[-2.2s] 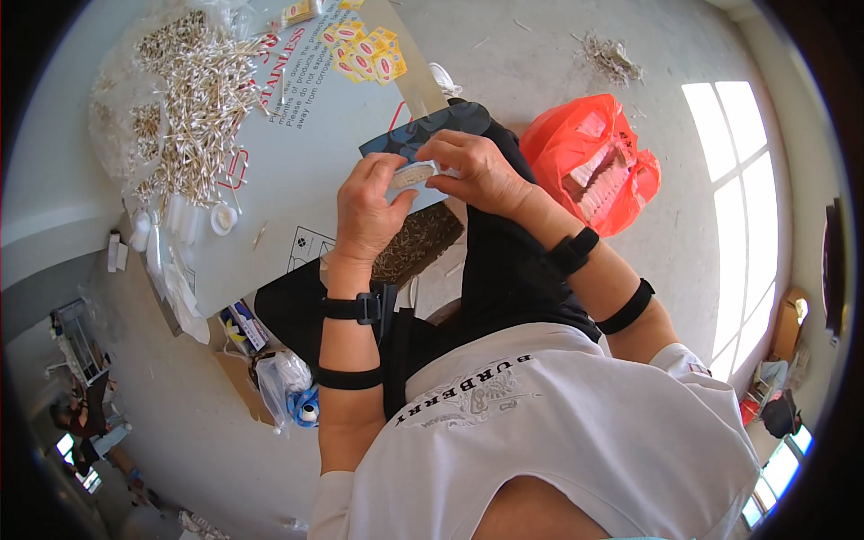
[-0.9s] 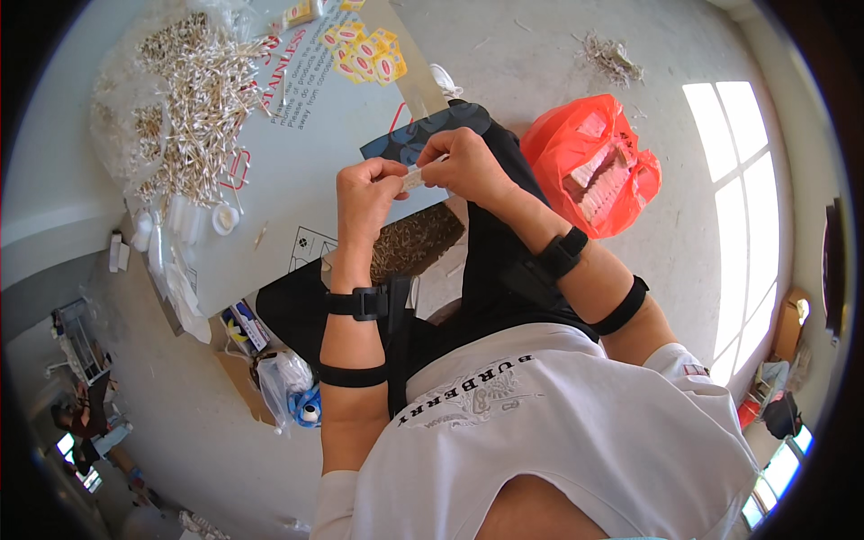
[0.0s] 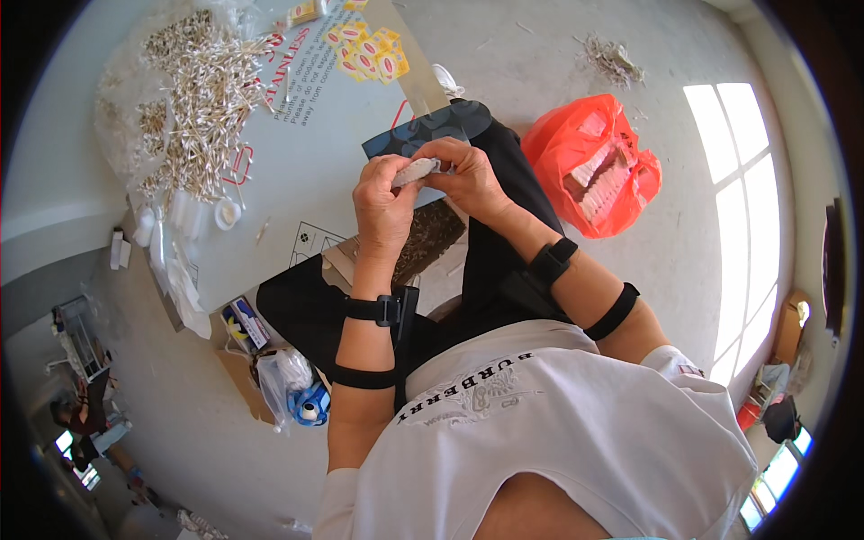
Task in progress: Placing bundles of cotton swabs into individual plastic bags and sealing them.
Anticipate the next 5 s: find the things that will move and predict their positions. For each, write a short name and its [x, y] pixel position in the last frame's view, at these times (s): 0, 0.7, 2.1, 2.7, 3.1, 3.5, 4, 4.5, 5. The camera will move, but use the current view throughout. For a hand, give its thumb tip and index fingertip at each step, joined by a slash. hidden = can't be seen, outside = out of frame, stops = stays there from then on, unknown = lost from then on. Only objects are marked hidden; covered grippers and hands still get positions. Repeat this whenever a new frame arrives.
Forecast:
small clear bag of cotton swabs: [416, 171] [423, 171] [421, 168] [434, 168] [432, 175] [438, 178] [427, 184] [416, 172] [412, 174]
left hand: [418, 179]/[408, 160] [423, 172]/[420, 167] [406, 170]/[406, 168] [431, 173]/[425, 164] [434, 175]/[426, 167] [435, 178]/[427, 166] [420, 176]/[413, 160] [418, 206]/[406, 164] [437, 226]/[410, 177]
right hand: [425, 175]/[419, 158] [430, 169]/[436, 168] [440, 164]/[440, 158] [439, 171]/[437, 157] [434, 169]/[441, 161] [440, 166]/[440, 165] [432, 170]/[429, 158] [445, 171]/[438, 154] [435, 199]/[416, 161]

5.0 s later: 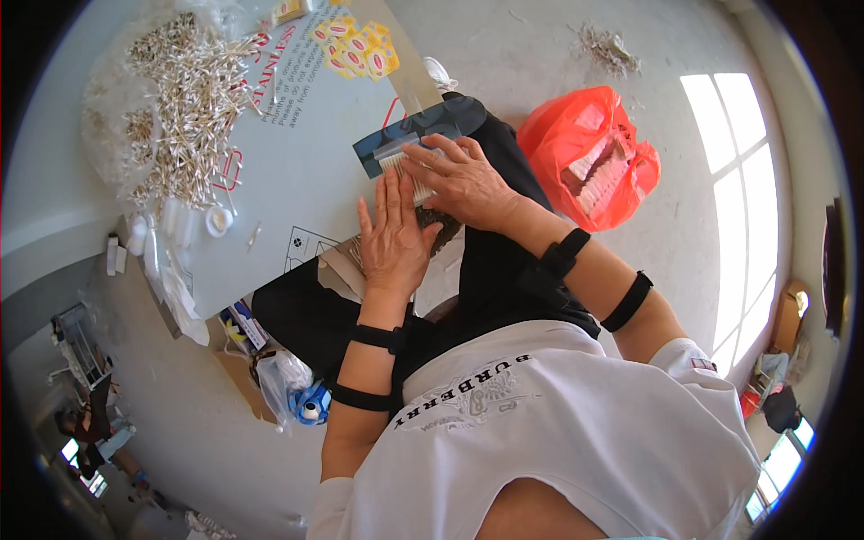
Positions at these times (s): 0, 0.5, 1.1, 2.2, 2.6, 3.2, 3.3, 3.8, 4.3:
small clear bag of cotton swabs: [406, 173] [403, 175] [402, 232] [405, 275] [410, 271] [410, 267] [405, 266] [416, 278] [419, 274]
left hand: [433, 225]/[404, 176] [394, 180]/[378, 162] [387, 241]/[374, 226] [437, 276]/[405, 263] [437, 272]/[409, 262] [425, 272]/[405, 262] [414, 270]/[398, 259] [421, 279]/[402, 268] [418, 276]/[408, 270]
right hand: [430, 198]/[410, 159] [411, 180]/[412, 161] [429, 234]/[419, 216] [427, 264]/[421, 248] [430, 263]/[417, 246] [434, 269]/[427, 247] [436, 269]/[429, 248] [444, 273]/[436, 264] [445, 269]/[438, 259]

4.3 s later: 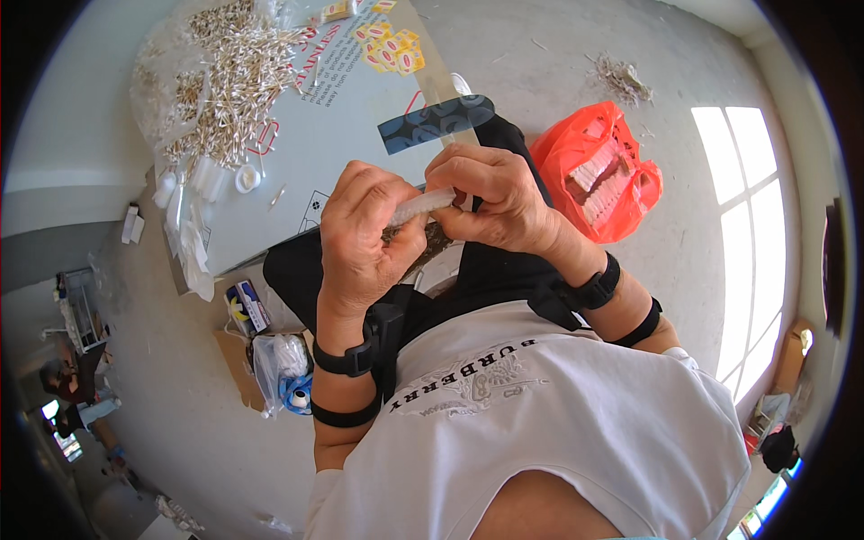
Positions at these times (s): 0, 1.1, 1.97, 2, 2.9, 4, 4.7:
small clear bag of cotton swabs: [421, 205] [420, 202] [413, 199] [413, 199] [408, 195] [416, 191] [414, 187]
left hand: [420, 209]/[411, 194] [394, 210]/[402, 189] [389, 212]/[395, 190] [389, 211]/[395, 189] [384, 202]/[391, 180] [413, 198]/[402, 178] [412, 198]/[400, 170]
right hand: [445, 209]/[438, 193] [433, 208]/[427, 194] [431, 210]/[428, 193] [430, 210]/[428, 193] [423, 206]/[423, 189] [430, 204]/[420, 174] [432, 197]/[425, 169]

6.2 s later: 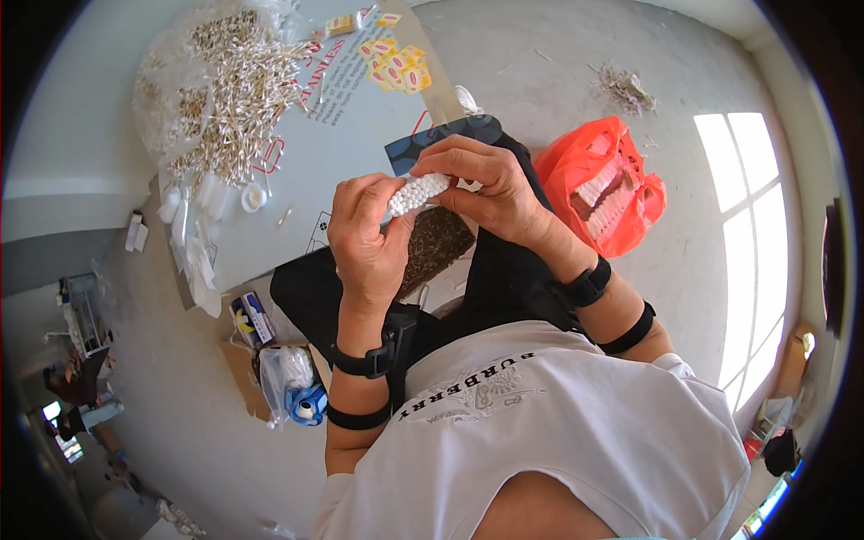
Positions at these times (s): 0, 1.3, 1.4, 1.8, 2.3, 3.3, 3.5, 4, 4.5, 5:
left hand: [412, 203]/[398, 182] [418, 206]/[404, 187] [417, 205]/[405, 188] [411, 207]/[405, 187] [408, 211]/[408, 194] [413, 214]/[412, 195] [414, 214]/[413, 195] [420, 210]/[415, 190] [417, 212]/[416, 187] [416, 207]/[410, 181]
right hand: [432, 204]/[415, 168] [435, 211]/[422, 182] [433, 211]/[420, 184] [437, 204]/[427, 185] [441, 206]/[436, 188] stops

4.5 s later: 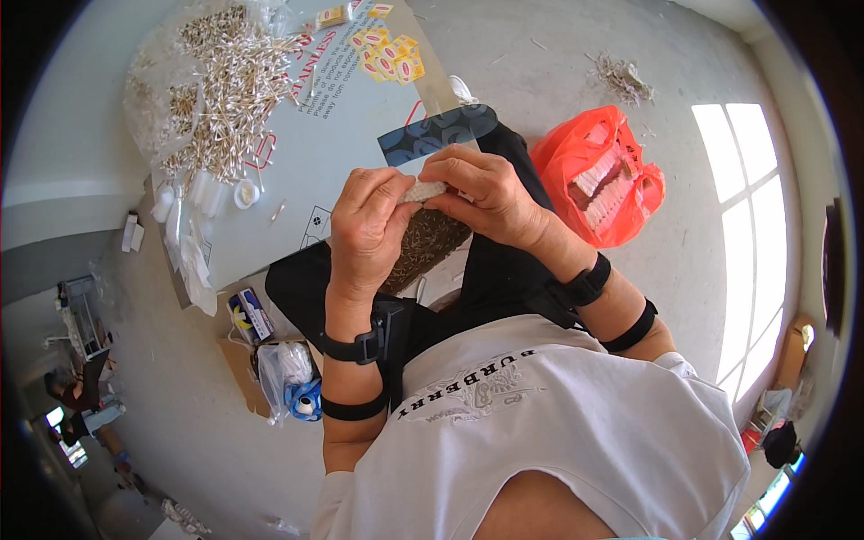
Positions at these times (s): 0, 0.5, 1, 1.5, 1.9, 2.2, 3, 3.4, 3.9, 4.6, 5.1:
small clear bag of cotton swabs: [421, 192] [416, 190] [419, 189] [419, 188] [421, 188] [423, 191] [429, 201] [430, 207] [424, 196] [399, 161] [356, 27]
left hand: [411, 205]/[410, 179] [410, 199]/[403, 173] [408, 199]/[405, 178] [406, 199]/[403, 178] [410, 199]/[404, 175] [412, 201]/[408, 175] [406, 210]/[409, 193] [409, 217]/[413, 202] [415, 212]/[408, 194] [392, 174]/[389, 174] [358, 181]/[357, 179]
right hand: [436, 204]/[431, 180] [432, 205]/[430, 179] [433, 201]/[420, 175] [434, 202]/[424, 176] [435, 203]/[422, 177] [435, 203]/[425, 178] [436, 207]/[438, 189] [442, 217]/[437, 199] [435, 208]/[431, 186] [409, 153]/[410, 156] [369, 32]/[368, 35]

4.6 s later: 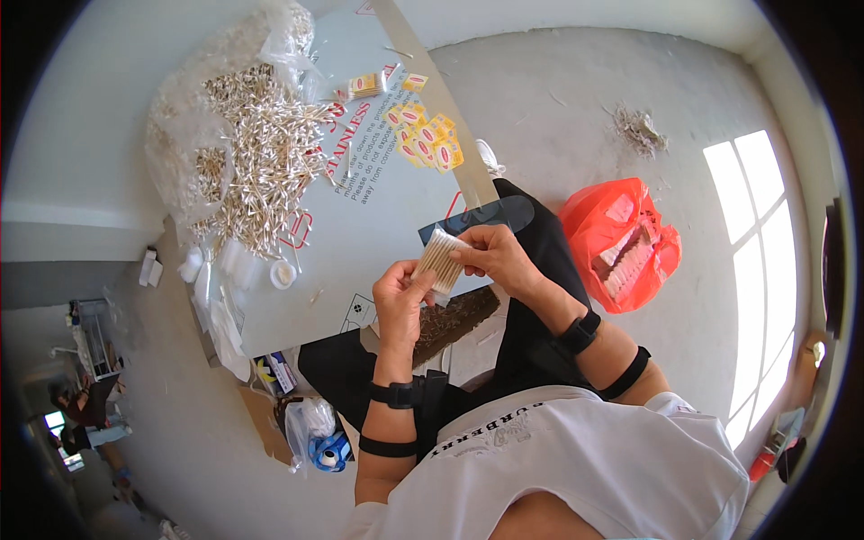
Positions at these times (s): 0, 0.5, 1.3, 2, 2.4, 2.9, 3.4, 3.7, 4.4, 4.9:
small clear bag of cotton swabs: [441, 261] [388, 99] [377, 93] [368, 98] stops
empty clear plastic bag: hidden hidden hidden hidden [239, 289] [219, 310] [377, 310] [409, 317] [439, 294] [469, 308]
left hand: [432, 270]/[429, 267] [396, 268]/[394, 264] [374, 275]/[371, 273] [257, 279]/[250, 278] [248, 297]/[243, 304] [225, 308]/[224, 313] [369, 318]/[361, 322] [344, 294]/[343, 295] [280, 281]/[279, 281] [438, 303]/[437, 302]
right hand: [449, 250]/[449, 250] [401, 104]/[401, 108] [387, 100]/[382, 89] [407, 259]/[403, 255] [417, 268]/[410, 265] [416, 266]/[410, 263] [398, 337]/[383, 307] [395, 306]/[397, 306] [418, 270]/[420, 279] [449, 302]/[455, 306]

